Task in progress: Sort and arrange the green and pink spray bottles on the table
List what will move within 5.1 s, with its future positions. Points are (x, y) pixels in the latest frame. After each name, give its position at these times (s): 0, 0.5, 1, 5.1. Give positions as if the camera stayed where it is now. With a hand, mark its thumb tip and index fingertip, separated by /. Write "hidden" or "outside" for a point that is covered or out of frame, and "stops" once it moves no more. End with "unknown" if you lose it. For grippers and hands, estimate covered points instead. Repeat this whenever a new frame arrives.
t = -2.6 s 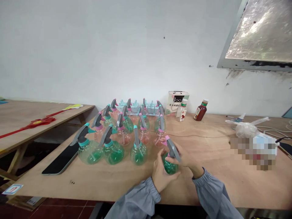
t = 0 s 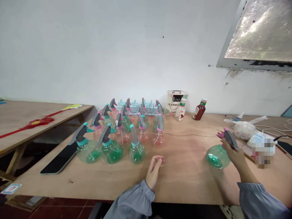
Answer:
green spray bottle with pink collar: (220, 153) (214, 135) (211, 123) (211, 122)
pink spray bottle: (158, 136) (158, 136) (158, 136) (219, 153)
green spray bottle with teal collar: (158, 122) (158, 122) (158, 122) (165, 135)
left hand: (162, 158)/(163, 160) (162, 159)/(163, 161) (164, 161)/(164, 162) (169, 140)/(164, 131)

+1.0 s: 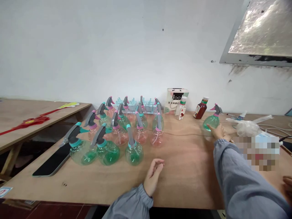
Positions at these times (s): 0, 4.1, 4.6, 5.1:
pink spray bottle: (157, 136) (222, 155) (224, 142) (226, 132)
green spray bottle with teal collar: (157, 120) (164, 135) stops
left hand: (163, 163)/(163, 163) (169, 140)/(163, 131) (168, 140)/(162, 131) (166, 140)/(163, 131)
right hand: (209, 120)/(218, 123) (220, 136)/(222, 132) unknown

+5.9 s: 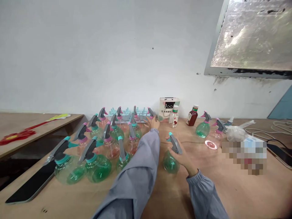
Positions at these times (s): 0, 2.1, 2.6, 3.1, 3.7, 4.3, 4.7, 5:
green spray bottle with teal collar: (172, 158) (167, 180) (230, 165) (232, 161) (227, 152) stops
pink spray bottle: (152, 119) (151, 143) (150, 143) (150, 143) (152, 143) (163, 155) (163, 156) (160, 154)
left hand: (156, 122)/(156, 116) (156, 147)/(158, 142) (155, 146)/(157, 142) (155, 146)/(158, 142) (157, 148)/(159, 143) (164, 168)/(170, 159) (129, 163)/(110, 162) (132, 158)/(122, 150)
right hand: (167, 147)/(167, 138) (180, 146)/(176, 148) (233, 147)/(236, 148) (223, 159)/(241, 155) (221, 155)/(239, 154) (161, 146)/(162, 136) (158, 146)/(162, 134) (167, 136)/(164, 130)

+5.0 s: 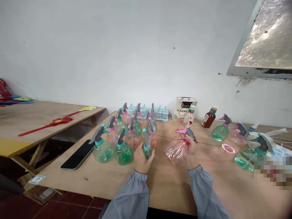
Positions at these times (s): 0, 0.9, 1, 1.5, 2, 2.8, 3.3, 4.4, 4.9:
pink spray bottle: (178, 149) (176, 155) (176, 155) (176, 152) (175, 154) (177, 157) (175, 154) hidden hidden
left hand: (152, 149)/(144, 141) (153, 150)/(144, 142) (154, 151)/(145, 142) (154, 151)/(145, 140) (154, 151)/(147, 142) (154, 151)/(146, 142) (154, 151)/(146, 143) (155, 152)/(147, 143) (154, 151)/(149, 144)
right hand: (185, 133)/(181, 128) (182, 138)/(178, 134) (181, 138)/(178, 134) (181, 139)/(180, 135) (180, 138)/(180, 136) (180, 139)/(180, 140) (182, 138)/(182, 138) unknown

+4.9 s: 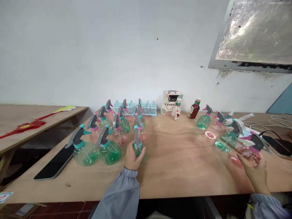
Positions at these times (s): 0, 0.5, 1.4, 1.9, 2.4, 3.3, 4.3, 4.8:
green spray bottle with teal collar: (138, 147) (142, 153) (160, 143) (161, 148) (157, 155) (157, 156) (191, 141) (194, 122)
left hand: (142, 147)/(137, 140) (142, 150)/(145, 144) (142, 129)/(132, 123) (146, 136)/(139, 127) (148, 138)/(142, 128) stops

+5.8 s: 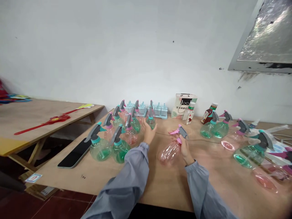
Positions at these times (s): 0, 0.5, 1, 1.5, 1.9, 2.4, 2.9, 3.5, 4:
pink spray bottle: (171, 150) (170, 156) (172, 159) (171, 158) (183, 149) (225, 145) (224, 141) stops
green spray bottle with teal collar: (151, 122) (155, 133) (156, 136) (156, 136) (156, 136) (156, 136) (156, 136) (170, 148) (174, 149)
left hand: (156, 125)/(145, 118) (158, 139)/(149, 130) (160, 143)/(150, 133) (160, 143)/(150, 133) (160, 143)/(150, 133) (159, 143)/(150, 132) (160, 143)/(150, 132) (174, 157)/(165, 140) (159, 114)/(155, 108)
right hand: (178, 134)/(173, 135) (178, 136)/(175, 136) (179, 138)/(174, 136) (178, 137)/(175, 134) (192, 136)/(191, 132) (227, 132)/(227, 132) (229, 137)/(244, 135) (166, 140)/(171, 130) (174, 140)/(172, 132)

